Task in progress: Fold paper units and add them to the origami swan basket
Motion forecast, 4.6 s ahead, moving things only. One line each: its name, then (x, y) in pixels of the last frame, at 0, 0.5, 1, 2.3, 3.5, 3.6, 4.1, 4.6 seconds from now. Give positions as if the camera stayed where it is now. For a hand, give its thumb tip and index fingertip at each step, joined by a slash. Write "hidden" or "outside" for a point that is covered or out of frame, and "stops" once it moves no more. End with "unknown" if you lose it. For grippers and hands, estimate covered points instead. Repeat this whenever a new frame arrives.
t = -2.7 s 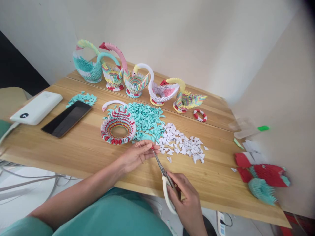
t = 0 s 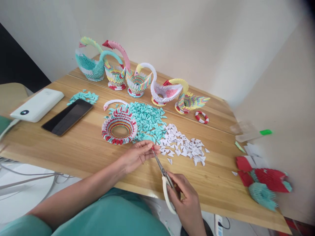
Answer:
white-handled scissors: (165, 175) (165, 175) (163, 173) (165, 175) (217, 176) (215, 174) stops
red paper unit: (153, 147) (152, 149) (151, 150) (152, 148) hidden hidden (145, 173) (140, 162)
left hand: (153, 144)/(154, 145) (153, 145)/(153, 145) (155, 145)/(153, 146) (153, 144)/(153, 145) (157, 151)/(157, 147) (160, 158)/(161, 146) (147, 171)/(158, 152) (140, 158)/(147, 145)
right hand: (169, 185)/(166, 174) (169, 185)/(165, 174) (165, 181)/(164, 169) (169, 184)/(165, 173) (216, 175)/(217, 170) (198, 171)/(194, 160) (146, 168)/(147, 172) (143, 160)/(140, 162)

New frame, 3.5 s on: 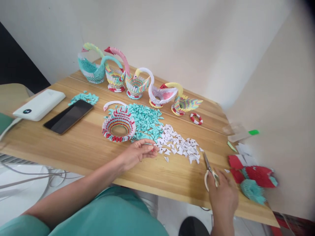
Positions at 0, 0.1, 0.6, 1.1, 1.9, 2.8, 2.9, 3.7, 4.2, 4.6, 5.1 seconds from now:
multicolored origami basket: (119, 125) (119, 125) (119, 125) (119, 125) (119, 125) (123, 123) (125, 123) (129, 125) (122, 125) (116, 127) (117, 126)
red paper unit: hidden hidden (143, 166) (138, 156) (121, 141) (125, 127) (127, 127) (133, 129) (119, 133) (117, 138) (121, 138)
left hand: (153, 147)/(154, 144) (157, 152)/(158, 143) (144, 162)/(155, 148) (138, 152)/(145, 141) (111, 146)/(104, 125) (126, 136)/(123, 127) (127, 136)/(125, 126) (129, 135)/(129, 125) (127, 138)/(125, 131) (119, 143)/(118, 134) (120, 142)/(117, 139)
right hand: (208, 169)/(209, 165) (191, 165)/(188, 156) (144, 161)/(145, 165) (140, 155)/(138, 157) (124, 141)/(122, 142) (123, 127)/(128, 128) (125, 127)/(131, 128) (131, 128)/(136, 127) (125, 132)/(118, 125) (115, 143)/(114, 136) (116, 140)/(115, 139)

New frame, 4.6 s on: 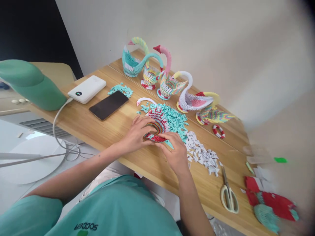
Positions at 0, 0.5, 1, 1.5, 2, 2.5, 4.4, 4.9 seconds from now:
multicolored origami basket: (157, 127) (157, 125) (156, 125) (155, 125) (175, 109) (175, 103) (166, 104) (167, 105)
left hand: (156, 142)/(156, 133) (159, 142)/(155, 137) (147, 140)/(149, 119) (148, 137)/(145, 119) (172, 117)/(161, 91) (173, 108)/(164, 88) (167, 107)/(157, 91) (168, 107)/(159, 93)
right hand: (157, 142)/(157, 136) (156, 139)/(156, 138) (179, 140)/(182, 129) (167, 139)/(169, 127) (192, 135)/(191, 121) (205, 116)/(199, 107) (216, 144)/(211, 140) (196, 141)/(193, 138)

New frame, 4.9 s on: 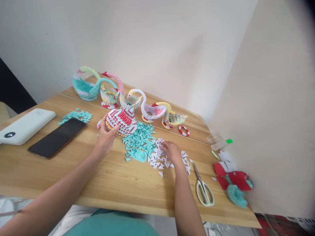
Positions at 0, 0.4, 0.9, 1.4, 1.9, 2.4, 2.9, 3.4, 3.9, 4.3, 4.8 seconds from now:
multicolored origami basket: (121, 123) (124, 124) (127, 128) (132, 130) (134, 132) stops
white paper unit: hidden hidden (165, 141) (155, 137) (154, 136) (151, 141) (150, 142) (151, 143) (150, 144) (148, 140) (148, 140)
left hand: (120, 125)/(112, 113) (123, 127)/(115, 114) (126, 132)/(118, 116) (131, 139)/(122, 118) (132, 140)/(125, 119) (133, 141)/(127, 120) (134, 142)/(126, 120) (134, 143)/(126, 119) (134, 144)/(126, 119) (133, 140)/(125, 119) (134, 140)/(126, 120)
right hand: (163, 147)/(161, 145) (164, 148)/(162, 149) (166, 141)/(164, 138) (159, 134)/(156, 136) (154, 137)/(154, 135) (152, 141)/(152, 140) (151, 143)/(150, 142) (151, 143)/(152, 141) (149, 144)/(151, 142) (149, 141)/(149, 136) (147, 140)/(146, 139)

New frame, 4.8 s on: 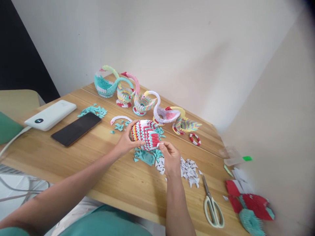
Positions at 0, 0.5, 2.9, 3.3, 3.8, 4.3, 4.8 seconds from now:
white paper unit: hidden hidden (177, 148) (168, 141) (162, 143) (161, 143) (160, 142)
right hand: (159, 144)/(157, 143) (166, 142)/(158, 137) (177, 148)/(174, 146) (169, 141)/(168, 140) (166, 141)/(164, 142) (164, 141)/(162, 143) (163, 141)/(159, 139)

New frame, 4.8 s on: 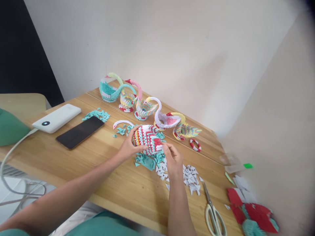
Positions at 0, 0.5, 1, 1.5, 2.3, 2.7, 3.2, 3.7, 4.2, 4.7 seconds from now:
white paper unit: hidden hidden hidden hidden (173, 149) (168, 149) (168, 152) (165, 150) hidden hidden
right hand: (164, 146)/(160, 144) (157, 147)/(156, 147) (179, 145)/(175, 139) (175, 157)/(175, 158) (171, 148)/(169, 149) (169, 149)/(167, 148) (170, 151)/(168, 149) (168, 151)/(167, 148) (177, 162)/(175, 162) (168, 173)/(165, 170)

